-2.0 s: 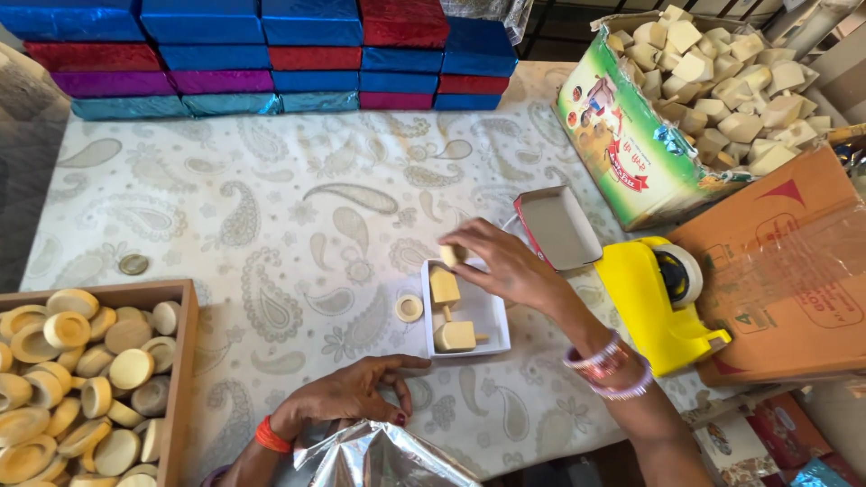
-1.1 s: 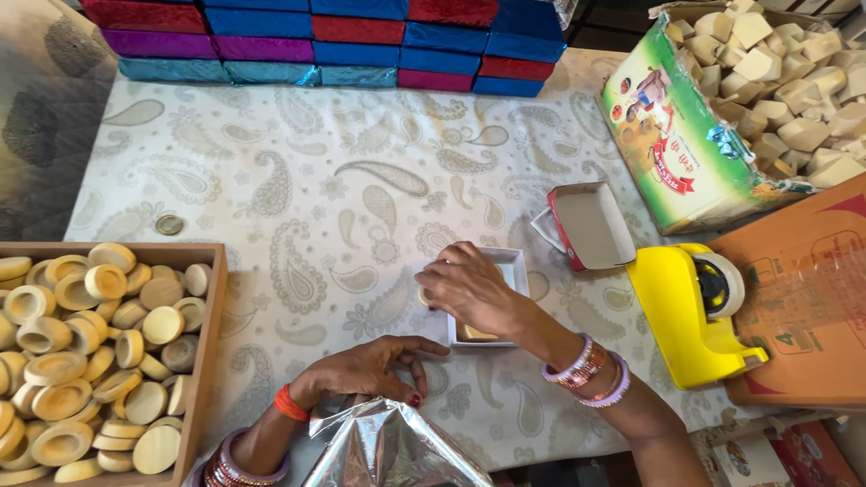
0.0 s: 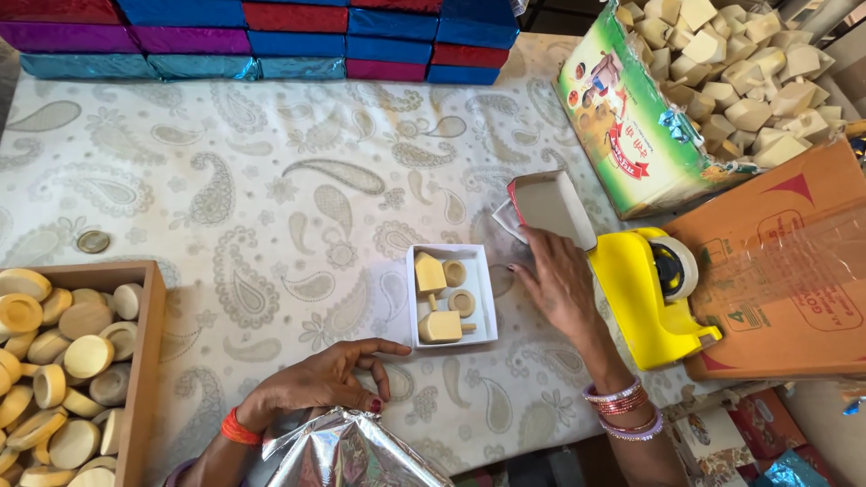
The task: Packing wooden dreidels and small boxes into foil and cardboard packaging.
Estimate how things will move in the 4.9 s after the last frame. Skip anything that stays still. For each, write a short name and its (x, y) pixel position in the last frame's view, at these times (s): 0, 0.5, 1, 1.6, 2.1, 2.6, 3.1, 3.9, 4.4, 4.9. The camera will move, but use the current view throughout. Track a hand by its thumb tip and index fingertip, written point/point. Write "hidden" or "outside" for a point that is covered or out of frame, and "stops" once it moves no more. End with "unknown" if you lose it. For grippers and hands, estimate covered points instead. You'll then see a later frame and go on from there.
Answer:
orange and red printed box lid: (551, 211) (519, 194) (441, 273) (451, 288) (448, 291) (449, 286) (446, 282) stops
white cardboard box base: (452, 296) (452, 296) (452, 296) (473, 348) hidden hidden hidden hidden hidden hidden
silver and blue foil sheet: (352, 453) (357, 446) (354, 453) (366, 456) (353, 465) (363, 462) (365, 464) (370, 464) (365, 457) (359, 428)
left hand: (377, 407)/(408, 355) (381, 401)/(409, 352) (380, 411)/(411, 347) (382, 409)/(405, 342) (380, 414)/(405, 328) (379, 413)/(400, 330) (386, 414)/(403, 325) (392, 414)/(410, 324) (383, 401)/(403, 331) (371, 371)/(392, 329)
right hand: (515, 264)/(525, 227) (556, 253)/(556, 234) (501, 295)/(499, 263) (490, 329)/(493, 301) (487, 349)/(494, 316) (435, 352)/(423, 316) (429, 347)/(419, 314) (431, 341)/(415, 324) (429, 357)/(414, 329) (411, 309)/(407, 246)

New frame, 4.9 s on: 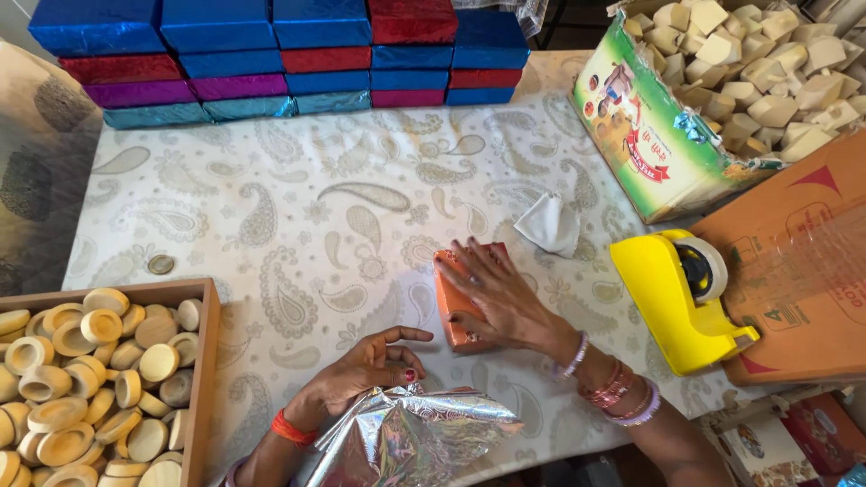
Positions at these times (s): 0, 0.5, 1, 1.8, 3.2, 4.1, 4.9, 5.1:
orange and red printed box lid: (475, 291) (474, 293) (519, 255) (569, 237) stops
silver and blue foil sheet: (406, 433) (401, 431) (373, 351) (458, 320) (441, 306) (447, 304) stops
left hand: (415, 379)/(432, 339) (409, 375)/(423, 337) (323, 274)/(334, 263) (394, 245)/(388, 211) (431, 202)/(406, 193) (423, 195)/(422, 191) (408, 225)/(408, 178) (406, 220)/(396, 181)
right hand: (449, 319)/(441, 259) (445, 321)/(437, 266) (483, 306)/(490, 281) (491, 241)/(502, 198) (413, 340)/(392, 277) (421, 387)/(378, 347) (421, 395)/(384, 354) (420, 396)/(381, 351)

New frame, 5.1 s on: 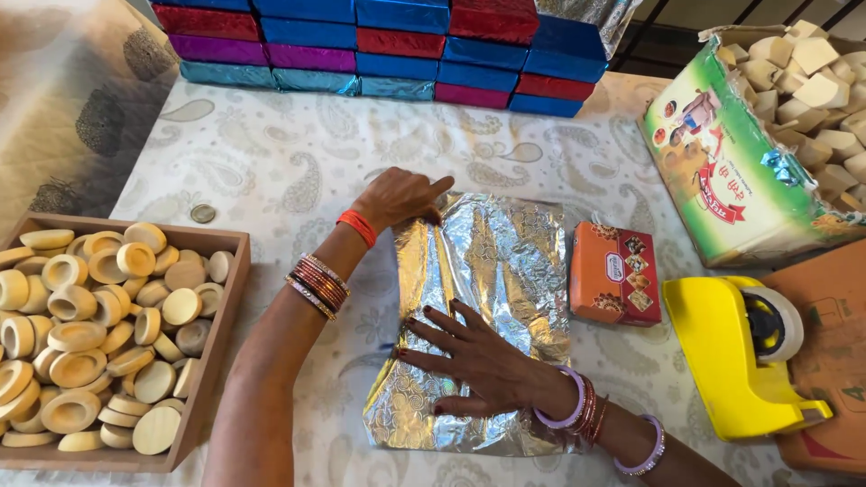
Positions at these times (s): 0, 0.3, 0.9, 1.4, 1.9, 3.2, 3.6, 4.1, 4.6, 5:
left hand: (443, 226)/(440, 184) (425, 207)/(432, 177) (429, 214)/(430, 172) (433, 207)/(427, 206) (431, 247)/(417, 243) (402, 339)/(414, 248) (400, 285)/(409, 276) (397, 323)/(412, 277) (398, 359)/(421, 273) (392, 367)/(422, 270)
right hand: (430, 410)/(398, 353) (433, 413)/(404, 353) (397, 326)/(387, 266) (389, 344)/(382, 286) (389, 353)/(380, 295) (413, 469)/(388, 396) (414, 473)/(387, 399) (415, 478)/(387, 402) (420, 477)/(391, 402) outside/(415, 443)

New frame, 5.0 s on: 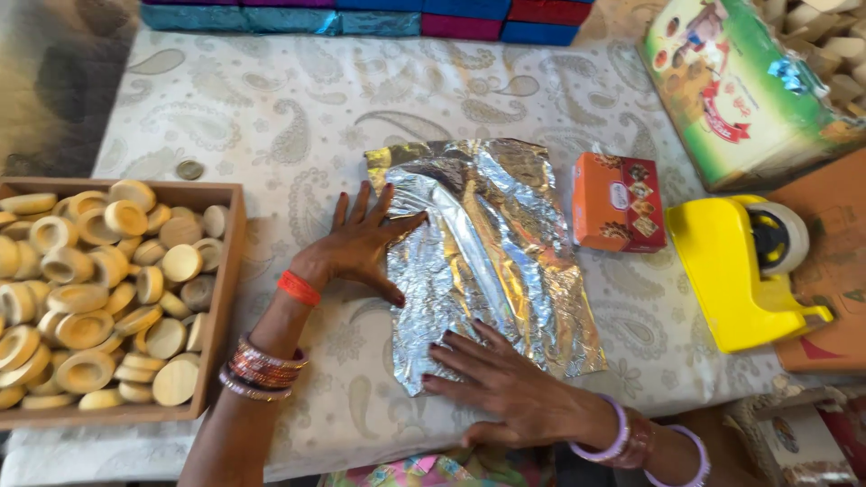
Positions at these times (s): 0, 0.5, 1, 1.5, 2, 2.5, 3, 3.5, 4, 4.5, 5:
silver and blue foil sheet: (484, 260) (470, 276) (466, 276) (464, 274) (466, 274) (466, 276) (466, 280) (468, 281) (478, 270) (477, 258) (476, 256)
right hand: (463, 444)/(427, 377) outside (831, 338)/(817, 327) (822, 332)/(817, 326) (845, 321)/(834, 315) (841, 339)/(834, 320) (838, 363)/(861, 347) (824, 353)/(849, 349) (834, 363)/(858, 350) (508, 294)/(502, 283) (407, 267)/(407, 262)

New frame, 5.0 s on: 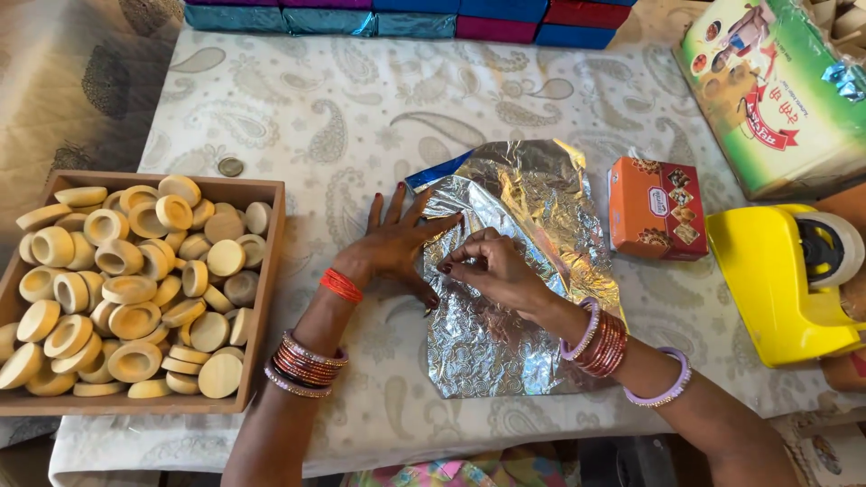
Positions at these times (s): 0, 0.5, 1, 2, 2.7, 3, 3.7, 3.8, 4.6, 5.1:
left hand: (430, 314)/(457, 217) (431, 316)/(458, 217) (432, 315)/(460, 217) (437, 283)/(454, 221) (428, 293)/(453, 215) (429, 294)/(454, 215) (418, 299)/(454, 213) (416, 300)/(454, 211) (426, 269)/(453, 214) (433, 260)/(455, 214)

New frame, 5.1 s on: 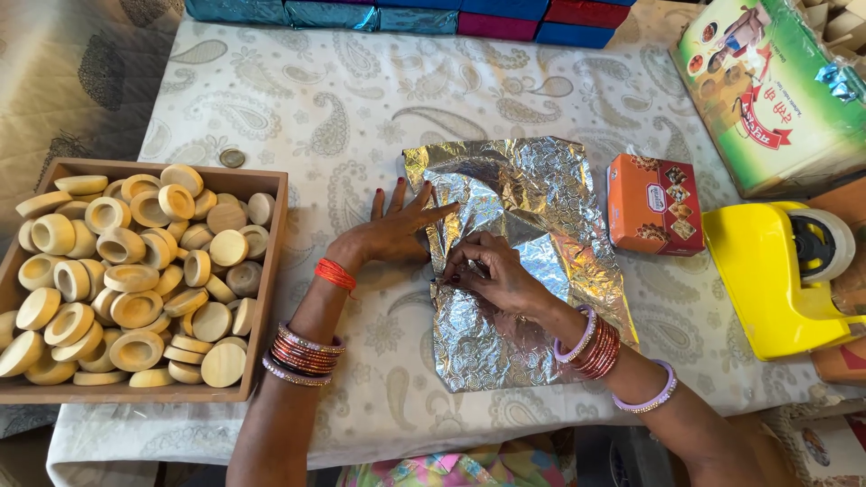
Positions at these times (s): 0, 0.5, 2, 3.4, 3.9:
left hand: (432, 252)/(455, 207) (430, 249)/(428, 180) (429, 285)/(441, 190) stops
right hand: (452, 279)/(450, 276) (454, 284)/(450, 277) (451, 279)/(447, 272) (443, 279)/(443, 245) (446, 281)/(442, 271)

